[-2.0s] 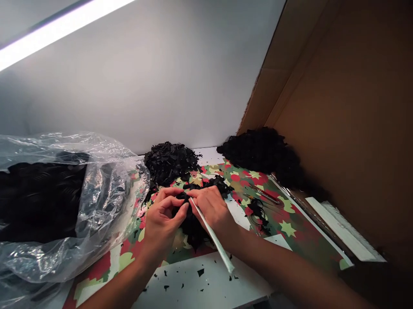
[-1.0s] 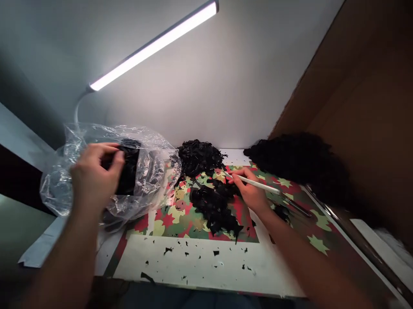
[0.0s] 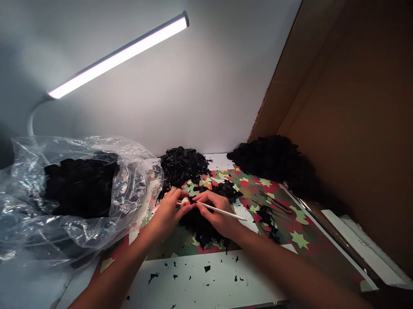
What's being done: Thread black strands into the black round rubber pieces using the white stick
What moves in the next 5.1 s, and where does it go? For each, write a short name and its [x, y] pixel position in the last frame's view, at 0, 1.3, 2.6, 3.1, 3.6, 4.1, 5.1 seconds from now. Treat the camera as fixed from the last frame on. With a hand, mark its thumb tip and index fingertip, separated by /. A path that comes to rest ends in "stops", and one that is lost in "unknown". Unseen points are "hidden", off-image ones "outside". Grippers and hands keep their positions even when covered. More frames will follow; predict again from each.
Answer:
white stick: [221, 211] [219, 234] [194, 220] [191, 240] [192, 239] [226, 199] [229, 226]
black round rubber piece: [189, 203] [186, 205] [195, 205] [186, 205] [179, 187] [192, 198] [190, 207]
left hand: [191, 206]/[190, 202] [192, 210]/[188, 180] [192, 215]/[203, 193] [192, 205]/[198, 203] [177, 187]/[180, 179] [196, 204]/[192, 191] [194, 209]/[195, 208]
right hand: [198, 203]/[198, 207] [195, 212]/[192, 216] [201, 200]/[201, 207] [193, 205]/[197, 215] [185, 219]/[190, 216] [198, 198]/[201, 205] [199, 214]/[197, 217]

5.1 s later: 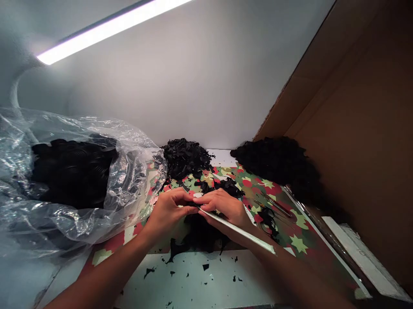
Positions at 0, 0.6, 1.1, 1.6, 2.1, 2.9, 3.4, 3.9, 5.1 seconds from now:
white stick: [236, 229] [227, 238] [244, 194] [238, 210] [236, 199] [239, 193] [248, 221] [240, 224] [239, 230]
black round rubber piece: [194, 204] [193, 206] [197, 201] [195, 198] [194, 199] [191, 190] [199, 199] stops
left hand: [197, 206]/[198, 205] [201, 212]/[198, 211] [200, 208]/[196, 196] [199, 203]/[191, 199] [197, 204]/[190, 203] [191, 194]/[187, 180] [197, 200]/[198, 195] [200, 201]/[202, 197] [196, 202]/[200, 203]
right hand: [204, 213]/[202, 216] [203, 206]/[199, 212] [212, 186]/[217, 194] [204, 200]/[206, 205] [215, 184]/[213, 191] [218, 182]/[222, 190] [209, 200]/[212, 207] [206, 201]/[205, 210] [205, 204]/[202, 210]

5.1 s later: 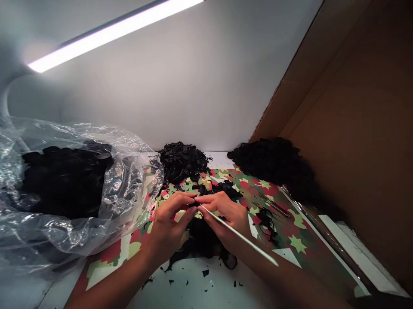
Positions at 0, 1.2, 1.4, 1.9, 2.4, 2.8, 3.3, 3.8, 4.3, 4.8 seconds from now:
white stick: [237, 233] [243, 203] [237, 211] [236, 218] [214, 216] [200, 227] [204, 242] [189, 268] [210, 210] [194, 249]
black round rubber piece: [194, 203] [190, 196] [192, 195] [186, 195] [192, 204] [192, 207] [190, 206] [185, 208] stops
left hand: [194, 207]/[198, 207] [191, 197]/[187, 191] [188, 195]/[185, 198] [185, 190]/[184, 186] [196, 209]/[199, 195] [199, 215]/[203, 206] [194, 204]/[197, 202] [190, 200]/[186, 206] stops
right hand: [203, 208]/[199, 214] [214, 192]/[216, 199] [205, 200]/[207, 207] [217, 194]/[210, 195] [199, 202]/[198, 199] [200, 208]/[197, 212] [197, 208]/[204, 223] [190, 225]/[197, 240] [201, 204]/[202, 217] [190, 215]/[198, 228]

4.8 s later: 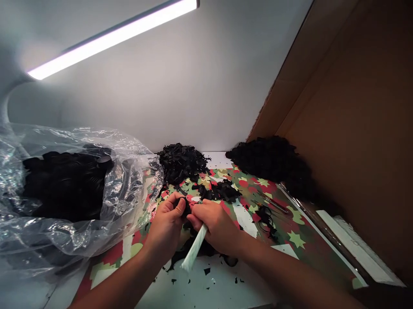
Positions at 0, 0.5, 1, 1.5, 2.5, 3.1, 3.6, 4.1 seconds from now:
white stick: [195, 247] [197, 265] [215, 225] [213, 250] [209, 217] [224, 181] [255, 197] [241, 221]
black round rubber piece: [185, 207] [180, 210] [183, 206] [175, 198] [186, 206] [186, 203] [188, 198] [190, 205]
left hand: [189, 198]/[184, 206] [187, 199]/[183, 209] [186, 199]/[187, 200] [174, 187]/[169, 191] [195, 206]/[194, 204] [187, 204]/[187, 190] [192, 204]/[189, 190] [193, 207]/[194, 203]
right hand: [190, 214]/[199, 227] [191, 220]/[201, 236] [196, 206]/[202, 217] [187, 234]/[202, 245] [197, 205]/[193, 205] [217, 180]/[217, 183] [233, 181]/[217, 199] [204, 209]/[206, 212]

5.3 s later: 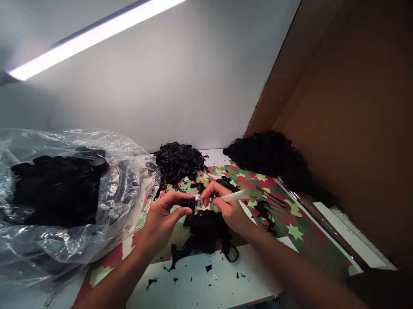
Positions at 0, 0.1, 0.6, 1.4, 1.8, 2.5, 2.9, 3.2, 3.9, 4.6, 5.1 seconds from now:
white stick: [231, 197] [229, 195] [226, 185] [240, 177] [243, 193] [229, 211] [224, 218] [225, 218] [222, 198] [233, 200] [234, 205]
black round rubber piece: [188, 205] [187, 205] [193, 202] [83, 188] stops
black sheet of molded rubber pieces: [207, 231] [207, 231] [207, 231] [207, 231] [202, 226] [194, 215] [194, 217] [194, 217] [177, 187] [190, 206] [188, 204]
left hand: [192, 207]/[192, 199] [192, 207]/[192, 199] [195, 204]/[195, 194] [162, 187]/[170, 172] [203, 215]/[200, 206] [195, 207]/[191, 192] [193, 207]/[194, 187] [191, 208]/[194, 186] [167, 186]/[163, 176] [181, 190]/[184, 185] [179, 201]/[179, 200]
right hand: [209, 195]/[206, 201] [206, 195]/[204, 204] [200, 196]/[203, 207] [231, 171]/[216, 191] [214, 183]/[215, 184] [202, 200]/[203, 206] [200, 206]/[201, 213] [199, 207]/[199, 213] [218, 194]/[217, 200] [205, 198]/[210, 206] [205, 198]/[209, 208]

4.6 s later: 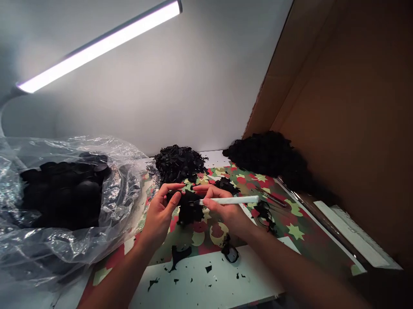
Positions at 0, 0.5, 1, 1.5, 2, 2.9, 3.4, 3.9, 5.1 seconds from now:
white stick: [231, 201] [232, 205] [227, 217] [223, 210] [234, 199] [198, 232] [199, 236] [203, 210] [209, 274]
left hand: [180, 192]/[184, 187] [179, 203]/[179, 202] [180, 204]/[186, 210] [178, 209]/[186, 222] [172, 200]/[174, 209] [194, 210]/[195, 201] [187, 208]/[193, 209] [192, 206]/[195, 204] [178, 191]/[178, 197]
right hand: [203, 199]/[209, 207] [203, 199]/[208, 209] [200, 207]/[201, 214] [206, 202]/[204, 208] [204, 199]/[210, 206] [196, 205]/[197, 204] [191, 207]/[199, 214] [195, 197]/[202, 208] [199, 220]/[208, 233]

